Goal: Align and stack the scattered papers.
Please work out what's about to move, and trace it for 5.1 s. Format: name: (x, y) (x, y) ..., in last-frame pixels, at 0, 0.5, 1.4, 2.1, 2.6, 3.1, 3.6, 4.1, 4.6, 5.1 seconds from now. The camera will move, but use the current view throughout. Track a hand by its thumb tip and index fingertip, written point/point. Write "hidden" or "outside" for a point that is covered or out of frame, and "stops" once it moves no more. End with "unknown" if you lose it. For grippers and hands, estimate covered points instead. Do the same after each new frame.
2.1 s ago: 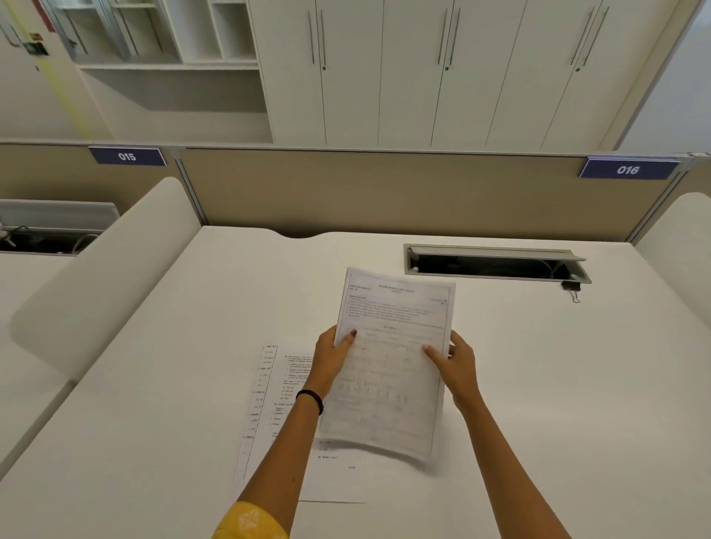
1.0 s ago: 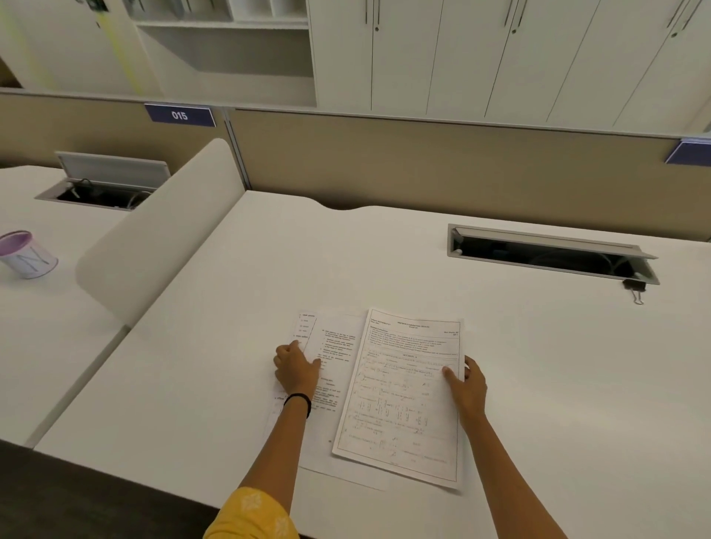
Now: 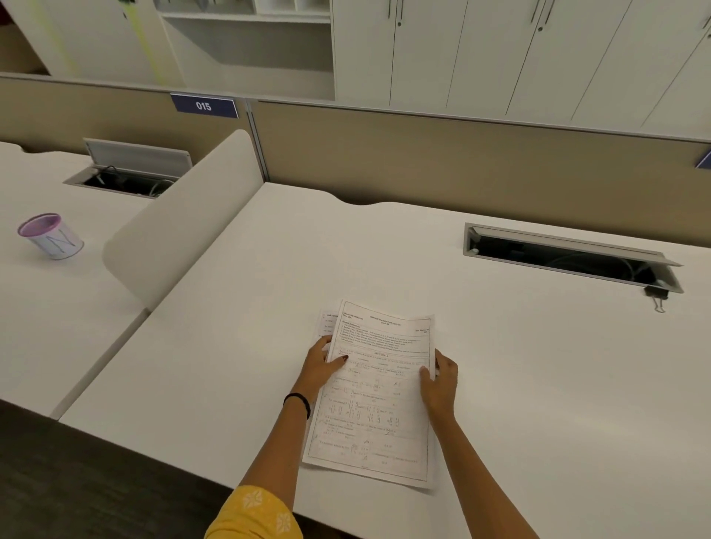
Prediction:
stack of printed papers: (373, 391) (373, 396) (370, 378) (434, 294) (442, 308) (444, 312) (446, 309) (448, 303) (454, 309) (447, 321)
left hand: (350, 358)/(343, 337) (343, 356)/(330, 347) (347, 323)/(319, 300) (397, 261)/(392, 247) (416, 264)/(419, 254) (420, 281)/(423, 272) (419, 272)/(424, 263) (406, 241)/(414, 241) (416, 232)/(425, 237) (405, 252)/(416, 252)
right hand: (422, 369)/(429, 351) (425, 371)/(431, 353) (416, 361)/(432, 347) (477, 299)/(477, 296) (477, 301)/(481, 287) (469, 302)/(478, 285) (477, 293)/(485, 274) (498, 277)/(498, 266) (523, 256)/(509, 269) (508, 263)/(493, 274)

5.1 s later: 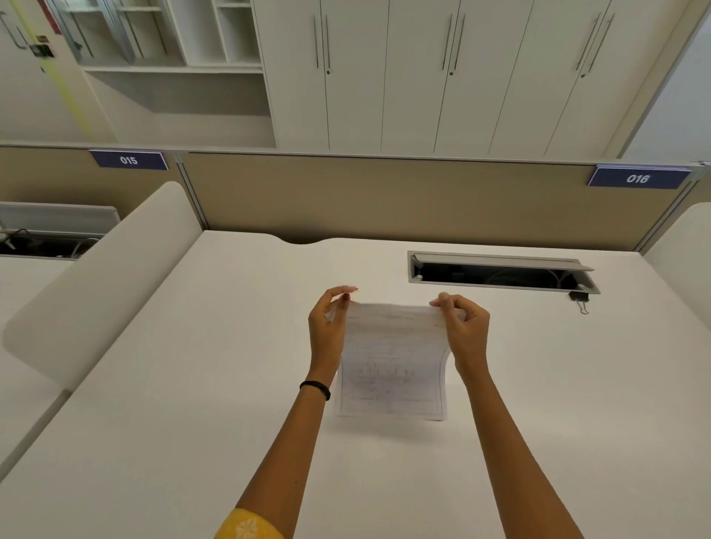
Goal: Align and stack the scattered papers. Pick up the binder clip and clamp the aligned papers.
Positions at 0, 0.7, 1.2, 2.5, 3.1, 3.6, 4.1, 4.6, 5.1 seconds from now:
stack of printed papers: (393, 358) (394, 475) (390, 486) (390, 407) (386, 339) (377, 404) (368, 434) (359, 427) (359, 427)
left hand: (344, 294)/(355, 292) (376, 349)/(382, 361) (378, 361)/(367, 381) (355, 366)/(355, 356) (347, 326)/(336, 310) (324, 353)/(332, 358) (321, 381)/(321, 387) (368, 363)/(370, 348) (455, 338)/(459, 329)
right hand: (441, 293)/(430, 305) (435, 354)/(428, 368) (437, 352)/(426, 372) (426, 385)/(429, 375) (419, 342)/(420, 334) (411, 372)/(412, 367) (411, 396)/(431, 407) (434, 370)/(445, 385) (536, 348)/(541, 338)

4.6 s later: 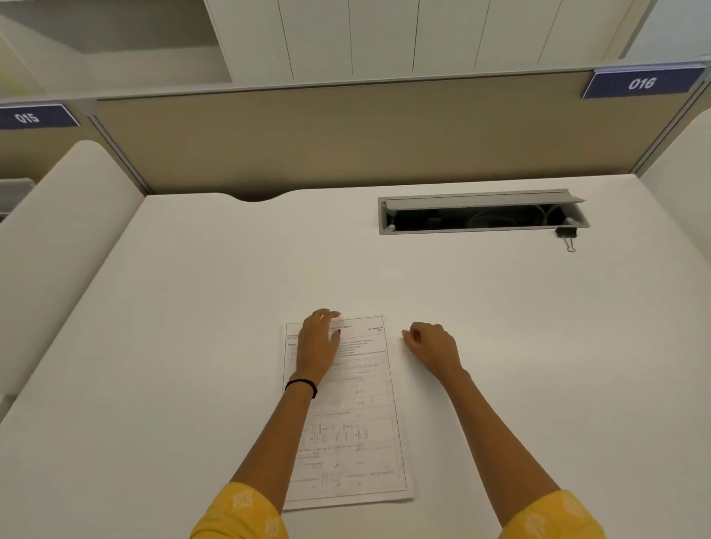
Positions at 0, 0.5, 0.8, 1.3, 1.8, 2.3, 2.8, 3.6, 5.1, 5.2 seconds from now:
black binder clip: (567, 235) (567, 235) (567, 235) (562, 230) (518, 256) (468, 304) (447, 342) (409, 318) (394, 313) (392, 309)
left hand: (335, 331)/(338, 315) (431, 294)/(435, 283) (440, 282)/(446, 270) (439, 283)/(449, 269) (436, 302)/(447, 287) (430, 324)/(437, 305) (434, 344)/(443, 338) (403, 311)/(415, 316) (389, 306)/(404, 308) (400, 309)/(407, 307)
right hand: (408, 332)/(420, 347) (518, 296)/(524, 284) (552, 264)/(565, 248) (561, 251)/(558, 233) (519, 274)/(510, 264) (474, 347)/(463, 325) (447, 360)/(440, 347) (411, 345)/(406, 326) (402, 329)/(395, 317) (405, 324)/(395, 316)

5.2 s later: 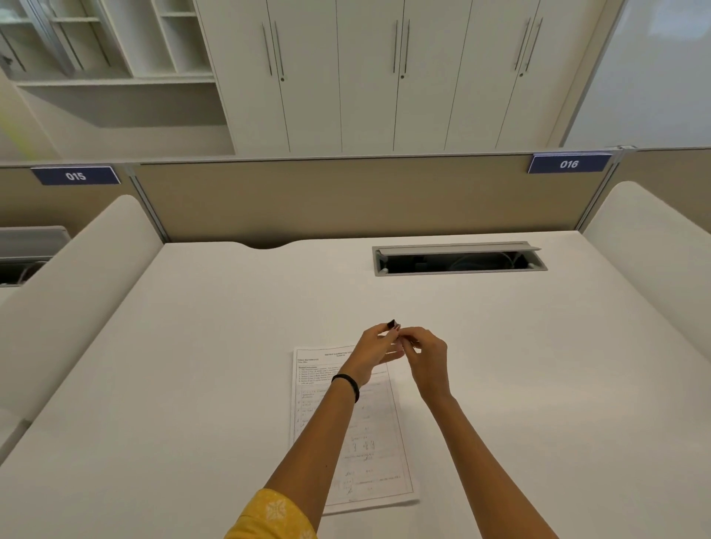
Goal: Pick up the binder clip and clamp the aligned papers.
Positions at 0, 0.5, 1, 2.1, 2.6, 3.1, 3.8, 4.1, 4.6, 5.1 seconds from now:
black binder clip: (393, 326) (391, 327) (393, 326) (395, 320) (399, 317) (391, 308) (385, 314) (379, 310) (366, 335) (377, 347)
left hand: (400, 324)/(405, 325) (404, 336)/(407, 329) (401, 330)/(411, 328) (382, 319)/(390, 319) (388, 317)/(397, 315) (387, 319)/(390, 316) (372, 317)/(383, 315) (369, 311)/(377, 308) (310, 347)/(287, 341) (312, 360)/(295, 357)
right hand: (404, 338)/(396, 331) (400, 330)/(399, 326) (400, 335)/(398, 332) (413, 311)/(410, 309) (413, 307)/(405, 310) (391, 315)/(378, 317) (387, 315)/(377, 331) (379, 310)/(372, 327) (368, 336)/(368, 354) (379, 348)/(375, 361)

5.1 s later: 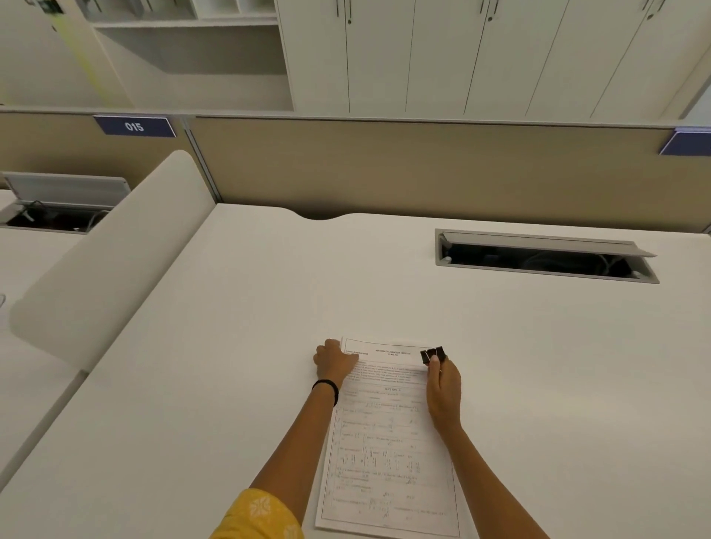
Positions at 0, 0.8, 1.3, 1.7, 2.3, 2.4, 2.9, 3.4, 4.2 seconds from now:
stack of printed papers: (389, 433) (401, 399) (422, 332) (420, 338) (421, 337) (421, 337) (424, 330) (425, 325) (435, 328)
black binder clip: (433, 356) (485, 344) (534, 292) (529, 297) (546, 311) (543, 314) (539, 331) (527, 331) (442, 261)
left hand: (357, 355)/(339, 347) (372, 323)/(378, 318) (381, 274)/(386, 270) (379, 287)/(384, 280) (380, 287)/(384, 285) (380, 286)/(385, 284) (384, 283)/(387, 281) (384, 277)/(387, 276) (398, 263)/(401, 265)
right hand: (436, 356)/(429, 372) (483, 347)/(465, 343) (526, 296)/(498, 287) (530, 299)/(511, 297) (524, 309)/(548, 305) (521, 312)/(539, 311) (537, 334)/(529, 330) (509, 326)/(506, 327) (437, 270)/(445, 254)

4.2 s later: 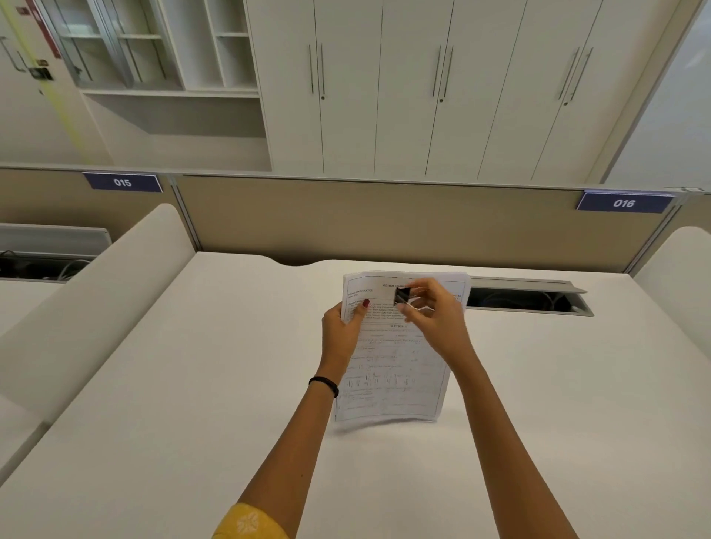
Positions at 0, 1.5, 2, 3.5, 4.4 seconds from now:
stack of printed papers: (397, 350) (399, 359) (396, 360) (397, 372) (396, 382)
black binder clip: (402, 296) (394, 305) (386, 306) (394, 272) (393, 285)
left hand: (366, 299)/(368, 300) (378, 308)/(377, 304) (370, 306)/(370, 303) (373, 299)/(387, 305) (375, 303)/(388, 303)
right hand: (398, 303)/(404, 290) (386, 314)/(390, 293) (381, 321)/(385, 288) (406, 279)/(403, 259) (401, 280)/(395, 271)

